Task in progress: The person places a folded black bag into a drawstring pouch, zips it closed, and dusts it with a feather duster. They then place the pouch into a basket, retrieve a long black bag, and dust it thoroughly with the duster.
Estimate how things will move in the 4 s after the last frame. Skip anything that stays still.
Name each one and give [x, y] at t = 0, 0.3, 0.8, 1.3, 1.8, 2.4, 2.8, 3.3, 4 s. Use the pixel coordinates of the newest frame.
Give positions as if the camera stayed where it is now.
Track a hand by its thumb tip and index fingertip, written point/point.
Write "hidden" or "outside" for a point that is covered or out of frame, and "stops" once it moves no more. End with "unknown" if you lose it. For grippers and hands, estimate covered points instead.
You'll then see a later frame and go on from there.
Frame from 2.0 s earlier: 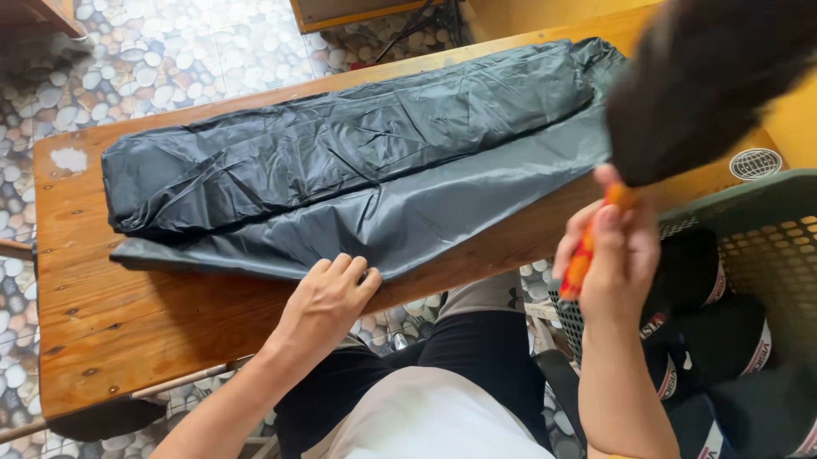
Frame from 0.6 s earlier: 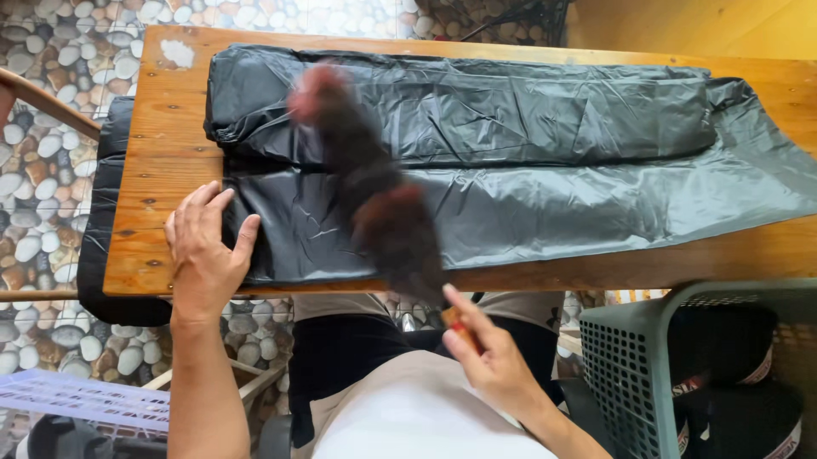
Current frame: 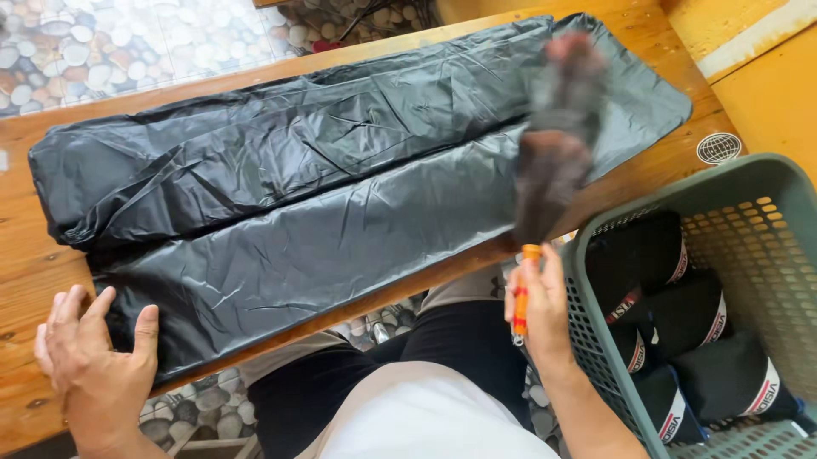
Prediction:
feather duster with orange handle: [551, 172] [359, 245] [571, 172] [633, 182] [588, 159] [261, 326] [235, 370] [249, 364] [569, 120]
left hand: [152, 313]/[107, 293] [150, 311]/[106, 293] [148, 313]/[107, 298] [145, 309]/[106, 295] [146, 314]/[96, 296] [94, 327]/[67, 303] [50, 342]/[31, 312] [57, 344]/[34, 313] [233, 192]/[207, 157]
right hand: [531, 264]/[538, 238] [428, 350]/[418, 308] [540, 271]/[536, 255] [596, 241]/[582, 237] [559, 264]/[543, 248] [393, 387]/[366, 346] [381, 405]/[350, 371] [390, 398]/[361, 362] [511, 235]/[524, 208]

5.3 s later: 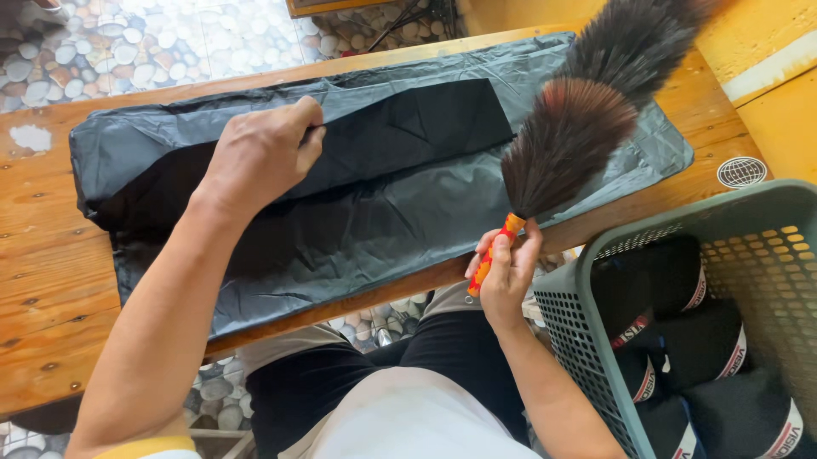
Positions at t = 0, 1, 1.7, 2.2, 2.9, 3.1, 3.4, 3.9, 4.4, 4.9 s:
feather duster with orange handle: [577, 128] [501, 186] [279, 258] [436, 193] [456, 191] [313, 251] [565, 183] [369, 194] [201, 290] [599, 135]
long black nylon bag: [383, 179] [339, 175] stops
left hand: [321, 137]/[308, 127] [308, 307]/[278, 280] [291, 298]/[250, 274] [282, 298]/[240, 270] [287, 285]/[248, 270] [284, 283]/[253, 275] [281, 282]/[258, 276] [268, 298]/[221, 270] [251, 313]/[204, 282] [253, 242]/[240, 229]
right hand: [504, 238]/[520, 213] [490, 302]/[505, 264] [370, 377]/[354, 330] [428, 324]/[439, 284] [454, 322]/[464, 289] [405, 362]/[395, 316] [514, 282]/[529, 262] [377, 337]/[388, 295] [339, 376]/[316, 338] [548, 238]/[565, 219]

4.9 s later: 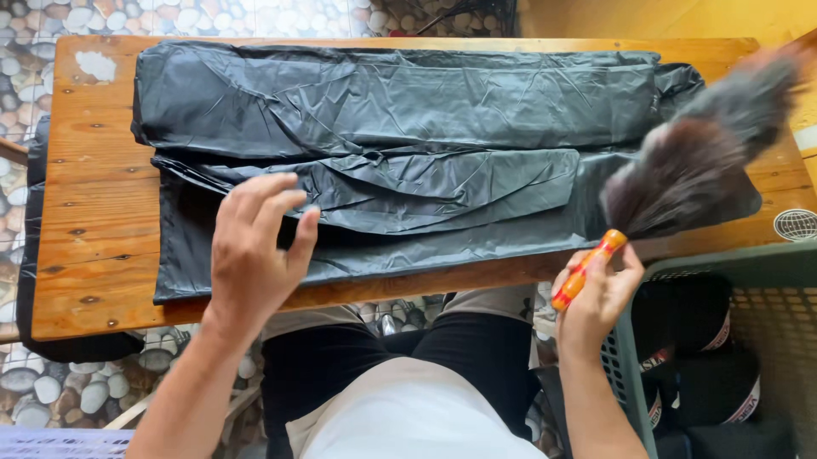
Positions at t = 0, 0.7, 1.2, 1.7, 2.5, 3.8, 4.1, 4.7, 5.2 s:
feather duster with orange handle: [683, 163] [739, 150] [742, 152] [742, 160] [573, 194] [599, 178] [356, 232] [392, 225] [676, 172]
long black nylon bag: [434, 159] [447, 164] [442, 169] [462, 175] [432, 171] [432, 170] [432, 170] [432, 170] [439, 171]
left hand: [318, 211]/[308, 196] [405, 92]/[395, 66] [409, 68]/[404, 58] [418, 172]/[418, 176] [415, 243]/[410, 212] [381, 278]/[360, 240] [372, 284]/[352, 263] [368, 261]/[362, 237] [356, 194]/[353, 198]
right hand: [606, 258]/[625, 241] [612, 243]/[631, 225] [612, 244]/[633, 225] [623, 247]/[649, 230] [590, 308]/[589, 275] [555, 271]/[564, 250] [443, 341]/[429, 298] [478, 342]/[469, 298] [622, 304]/[635, 274]

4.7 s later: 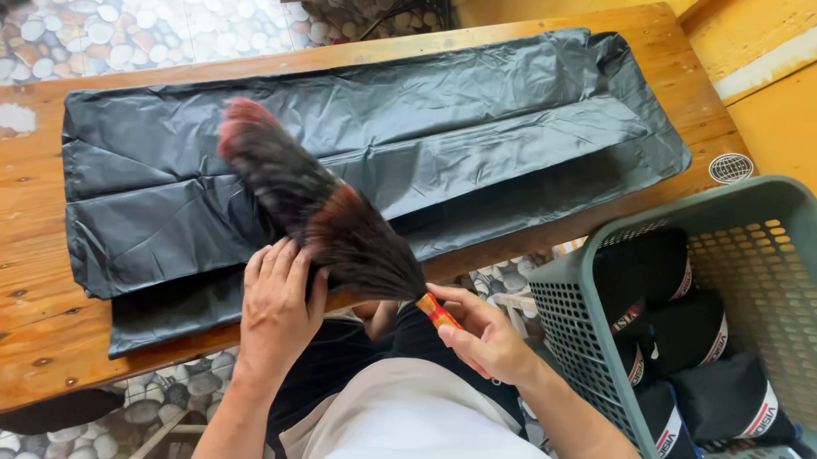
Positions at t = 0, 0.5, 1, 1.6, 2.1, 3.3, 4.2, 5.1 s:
feather duster with orange handle: [345, 229] [599, 135] [551, 136] [404, 176] [608, 126] [636, 97] [516, 145] [292, 208]
left hand: [324, 269]/[314, 247] [299, 205]/[297, 209] [254, 92]/[233, 53] [160, 144]/[125, 118] [135, 152]/[105, 127] [317, 93]/[309, 92] [344, 224]/[340, 223] [358, 282]/[328, 249]
right hand: [446, 329]/[432, 288] [572, 268]/[580, 237] [530, 278]/[539, 243] [420, 297]/[421, 259] [546, 220]/[560, 201] [565, 198]/[576, 180] [544, 263]/[538, 231] [379, 314]/[363, 270]

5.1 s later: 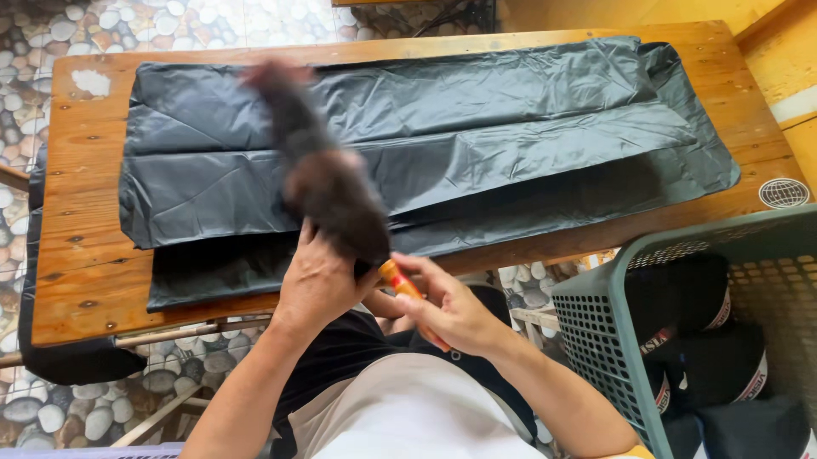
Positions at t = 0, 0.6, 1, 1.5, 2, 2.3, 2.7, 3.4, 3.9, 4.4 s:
feather duster with orange handle: [332, 189] [547, 144] [455, 153] [568, 124] [764, 90] [775, 87] [776, 85] [781, 81] [805, 81] [586, 143]
left hand: [385, 271]/[359, 236] [391, 265]/[362, 220] [391, 264]/[364, 219] [391, 262]/[365, 219] [376, 247]/[366, 216] [367, 201]/[369, 203] [343, 74]/[334, 48] [385, 146]/[383, 116] [375, 142]/[371, 133] [363, 144]/[376, 118]
right hand: [404, 300]/[393, 256] [520, 260]/[530, 228] [468, 261]/[470, 223] [567, 207]/[576, 182] [745, 170]/[774, 145] [734, 170]/[765, 149] [736, 168]/[761, 156] [739, 167]/[767, 154] [758, 173]/[777, 160] [611, 268]/[622, 236]

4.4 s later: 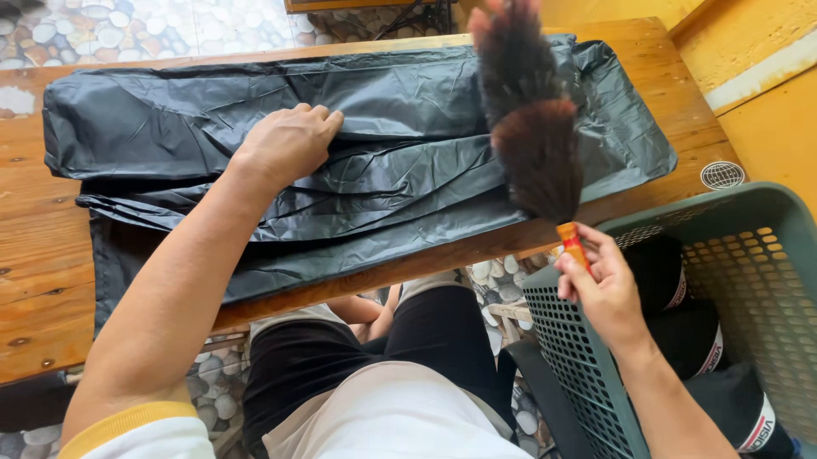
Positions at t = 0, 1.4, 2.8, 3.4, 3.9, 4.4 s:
feather duster with orange handle: [536, 138] [369, 216] [281, 203] [200, 220] [552, 91] [607, 84]
long black nylon bag: [368, 168] [380, 157] [388, 155] stops
left hand: [319, 149]/[331, 122] [341, 53]/[328, 55] [131, 136]/[107, 117] [80, 143]/[56, 132] [88, 137]/[68, 117] [265, 241]/[258, 237]
right hand: [567, 258]/[575, 225] [426, 335]/[414, 293] [332, 331]/[329, 268] [307, 323]/[294, 269] [510, 188]/[540, 157] [536, 175]/[577, 147]

